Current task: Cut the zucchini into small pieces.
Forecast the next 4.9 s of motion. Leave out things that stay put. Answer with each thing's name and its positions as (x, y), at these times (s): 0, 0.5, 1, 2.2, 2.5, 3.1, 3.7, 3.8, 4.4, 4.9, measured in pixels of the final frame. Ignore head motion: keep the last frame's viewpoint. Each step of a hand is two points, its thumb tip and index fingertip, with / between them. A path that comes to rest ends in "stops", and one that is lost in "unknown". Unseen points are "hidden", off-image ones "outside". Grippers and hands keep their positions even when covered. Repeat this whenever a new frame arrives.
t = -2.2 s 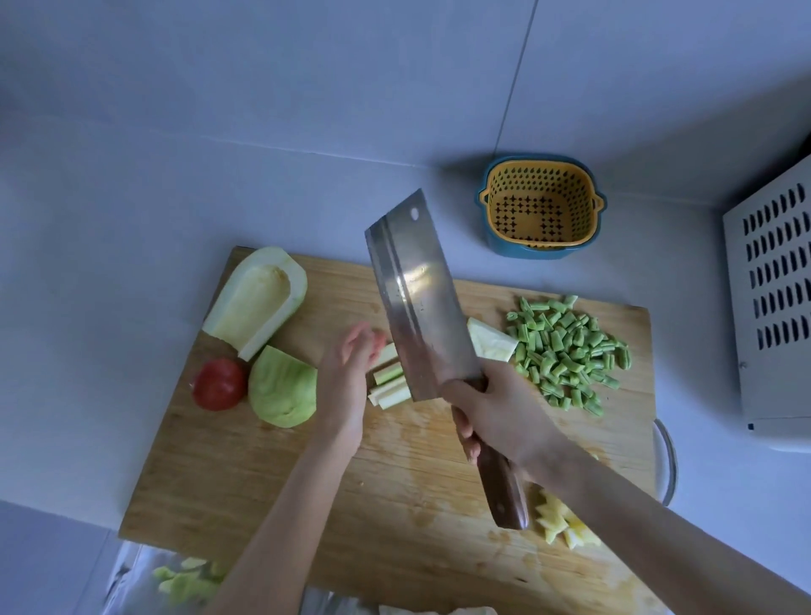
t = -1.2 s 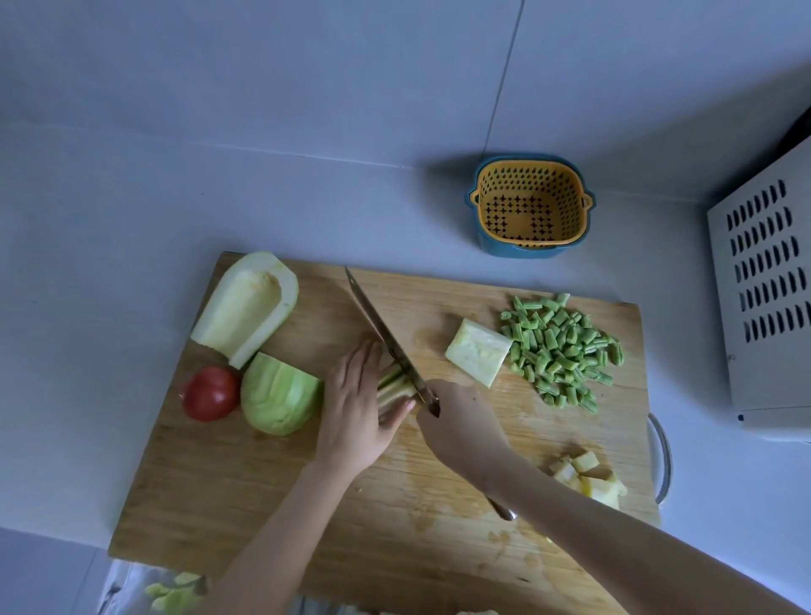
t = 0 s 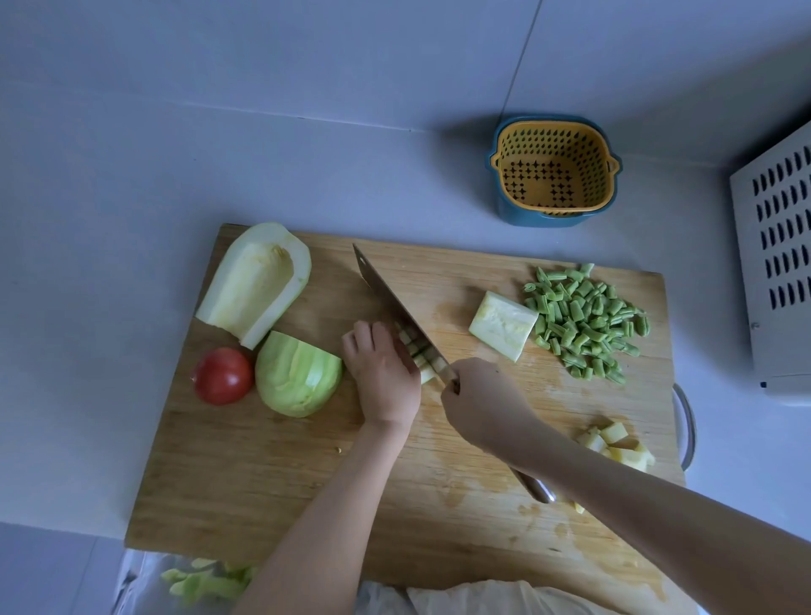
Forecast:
cleaver with wooden handle: (417, 335) (414, 332) (413, 340) (428, 322) (431, 317) (437, 317) (420, 313) (429, 311) stops
bunch of pale zucchini pieces: (416, 356) (416, 358) (416, 360) (411, 338) (414, 344) stops
left hand: (390, 338)/(397, 342) (390, 334)/(399, 340) (384, 335)/(392, 338) (405, 349)/(390, 310) (416, 365)/(387, 310) (425, 354)/(383, 320) (382, 347)/(390, 341) (382, 341)/(389, 337) (381, 339)/(388, 336) (379, 341)/(390, 343)
right hand: (457, 386)/(457, 403) (456, 388)/(455, 405) (455, 403)/(455, 418) (467, 374)/(472, 386) (468, 366)/(470, 381) (473, 370)/(477, 386) (464, 370)/(463, 382) (468, 371)/(470, 385) (462, 379)/(462, 395) (453, 368)/(458, 386)

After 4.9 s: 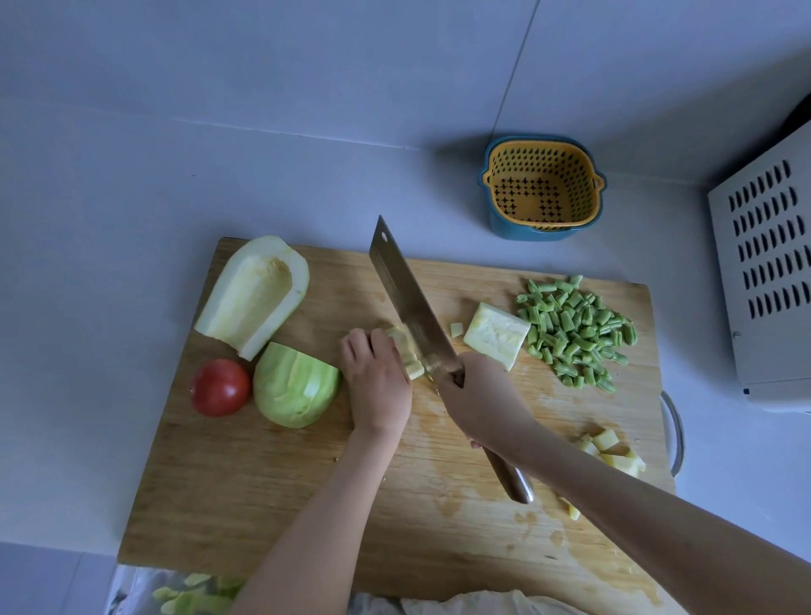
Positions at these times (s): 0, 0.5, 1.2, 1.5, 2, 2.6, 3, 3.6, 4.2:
cleaver with wooden handle: (421, 317) (411, 314) (415, 326) (401, 316) (402, 326) (397, 330) (403, 328) (385, 329) (425, 342)
bunch of pale zucchini pieces: (405, 354) (404, 352) (404, 354) (401, 355) (403, 360) (421, 351) (391, 360) (416, 340) (390, 366)
left hand: (376, 350)/(387, 353) (374, 354)/(390, 357) (370, 354)/(388, 353) (379, 346)/(390, 347) (370, 361)/(389, 361) (371, 361)/(389, 360) (370, 348)/(378, 345) (384, 365)/(385, 358) (358, 337)/(362, 331)
right hand: (449, 376)/(454, 395) (443, 372)/(443, 388) (452, 388)/(449, 403) (437, 375)/(434, 385) (436, 386)/(434, 403) (437, 393)/(435, 408) (439, 392)/(438, 409) (421, 392)/(418, 402) (456, 402)/(458, 419)

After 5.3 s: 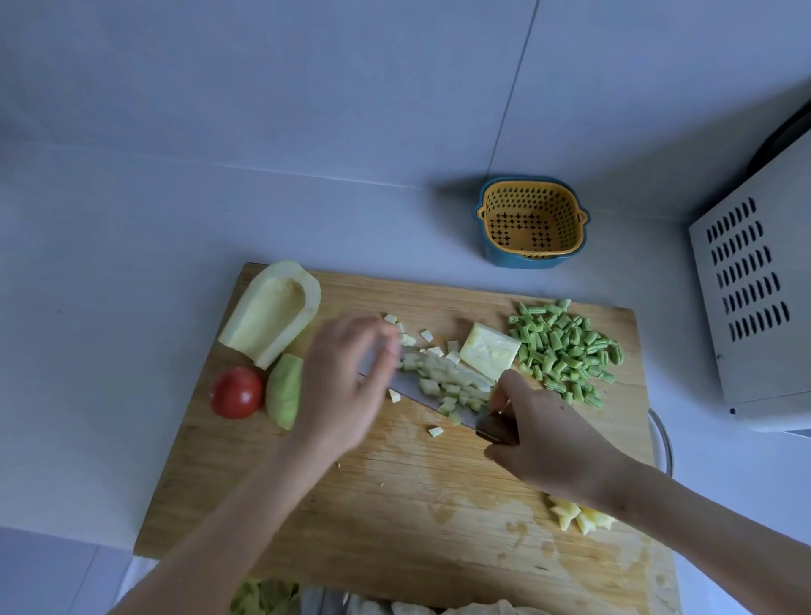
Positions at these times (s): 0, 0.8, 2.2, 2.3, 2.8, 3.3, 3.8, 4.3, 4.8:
cleaver with wooden handle: (437, 396) (392, 382) (477, 400) (464, 413) (444, 422) (464, 400) (519, 350) (524, 280) (500, 285)
bunch of pale zucchini pieces: (441, 375) (419, 356) (436, 362) stops
rectangular zucchini slab: (489, 351) (489, 351) (489, 351) (489, 351) (489, 351) (489, 351) (489, 351) (507, 352) (399, 419)
left hand: (391, 333)/(401, 333) (501, 358)/(494, 331) (426, 304)/(425, 297) (478, 347)/(469, 312) (444, 352)/(445, 329) (463, 377)/(444, 340) (397, 314)/(393, 327) (486, 359)/(499, 322) (406, 415)/(404, 405)
right hand: (483, 443)/(489, 408) (477, 429)/(472, 394) (583, 403)/(588, 389) (566, 401)/(571, 388) (539, 397)/(541, 392) (548, 383)/(540, 378) (619, 394)/(648, 358) (575, 363)/(568, 331) (547, 360)/(541, 337)

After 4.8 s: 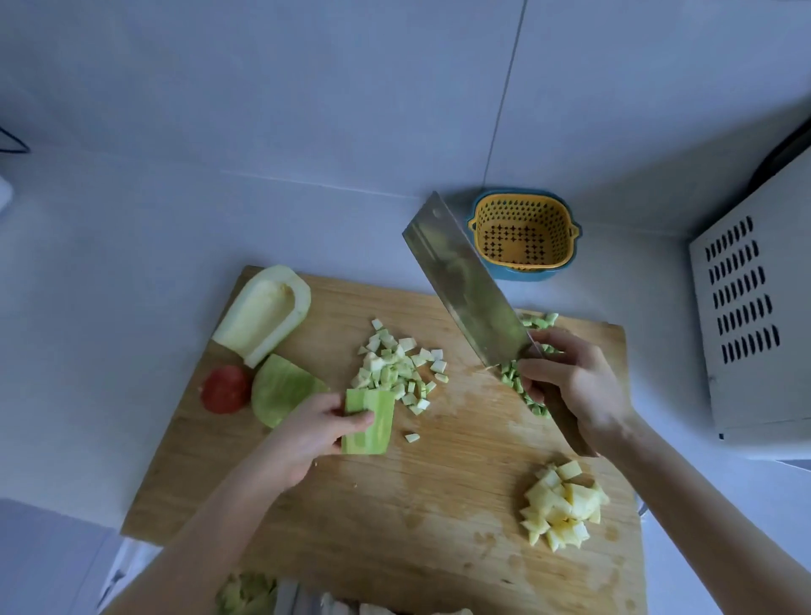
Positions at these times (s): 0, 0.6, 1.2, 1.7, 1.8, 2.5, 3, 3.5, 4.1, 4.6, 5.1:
cleaver with wooden handle: (474, 295) (430, 419) (427, 376) (422, 356) (423, 368) (430, 374) (417, 384) (439, 383) (430, 441) (410, 448) (390, 439)
bunch of pale zucchini pieces: (397, 368) (397, 368) (389, 341) (384, 328) (389, 340) (400, 340) (413, 341) (403, 344) stops
rectangular zucchini slab: (367, 421) (331, 468) (331, 468) (331, 468) (331, 468) (331, 468) (331, 468) (331, 468) (338, 473) (380, 461) (380, 462)
left hand: (379, 418)/(379, 409) (291, 385)/(295, 379) (312, 334)/(321, 329) (313, 321)/(324, 315) (315, 318)/(328, 312) (392, 337)/(379, 327) (436, 354)/(417, 345) (324, 407)/(333, 391) (362, 494)/(327, 428) (377, 462)/(341, 436) (369, 468)/(357, 469)
right hand: (517, 371)/(510, 349) (485, 433)/(500, 438) (477, 393)/(487, 396) (477, 376)/(490, 377) (487, 389)/(495, 385) (507, 377)/(493, 373) (495, 380)/(483, 379) (506, 417)/(516, 423) (479, 472)/(486, 483) (459, 478)/(480, 507) (437, 468)/(449, 490)

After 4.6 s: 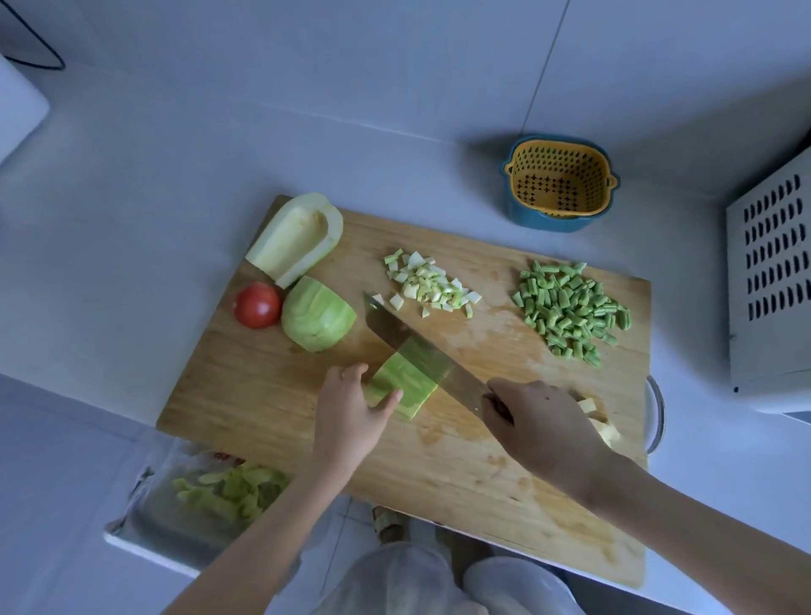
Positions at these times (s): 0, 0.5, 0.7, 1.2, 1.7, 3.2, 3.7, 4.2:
cleaver with wooden handle: (437, 364) (415, 361) (415, 359) (407, 366) (414, 364) (392, 375) (412, 377) (455, 373)
rectangular zucchini slab: (402, 384) (401, 385) (401, 385) (406, 381) (406, 387) (408, 379) (406, 386) (422, 378)
left hand: (399, 383)/(365, 360) (391, 390)/(379, 391) (390, 390)/(377, 391) (393, 387)/(379, 391) (393, 385)/(381, 389) (390, 388)/(379, 390) (389, 378)/(377, 383) (378, 338)/(366, 347)
right hand: (483, 394)/(501, 419) (459, 390)/(469, 410) (460, 392)/(472, 414) (456, 398)/(466, 414) (455, 393)/(466, 411) (442, 412)/(453, 430) (472, 422)/(479, 446) (532, 413)/(519, 423)

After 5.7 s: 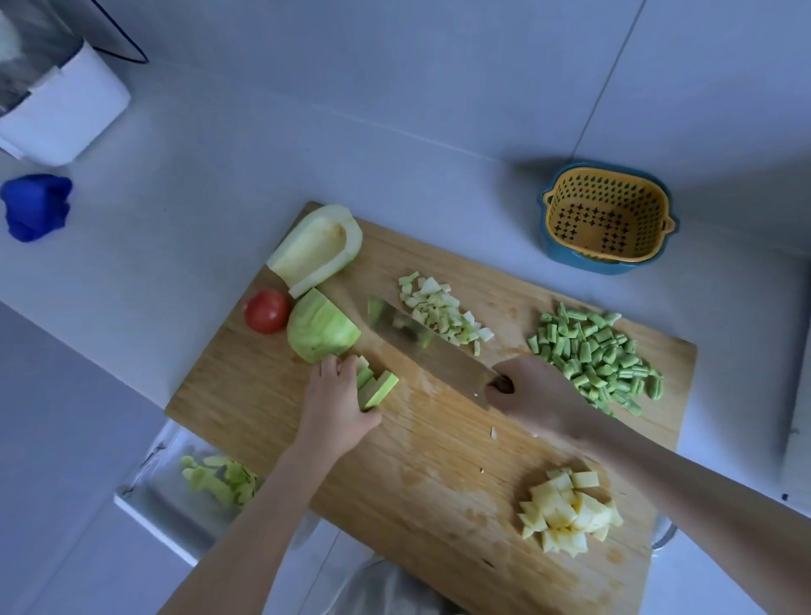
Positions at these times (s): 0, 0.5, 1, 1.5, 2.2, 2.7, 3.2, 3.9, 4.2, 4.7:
cleaver with wooden handle: (440, 358) (437, 367) (439, 361) (422, 372) (424, 366) (428, 381) (426, 384) (427, 390) (426, 383) (419, 396)
rectangular zucchini slab: (371, 384) (398, 371) (396, 370) (400, 368) (404, 365) (402, 368) (400, 370) (396, 373) (394, 376) (387, 381)
left hand: (379, 407)/(356, 358) (401, 362)/(382, 350) (379, 363)/(373, 357) (377, 370)/(382, 366) (377, 372)/(383, 368) (376, 371)/(382, 368) (374, 367)/(379, 366) (373, 363)/(378, 365) (372, 364)/(379, 368) (373, 375)/(368, 379)
right hand: (491, 387)/(503, 406) (483, 411)/(489, 436) (487, 410)/(494, 441) (468, 411)/(470, 438) (470, 407)/(474, 432) (474, 418)/(476, 446) (480, 428)/(484, 461) (479, 432)/(482, 461) (468, 429)/(469, 455) (469, 442)/(474, 477)

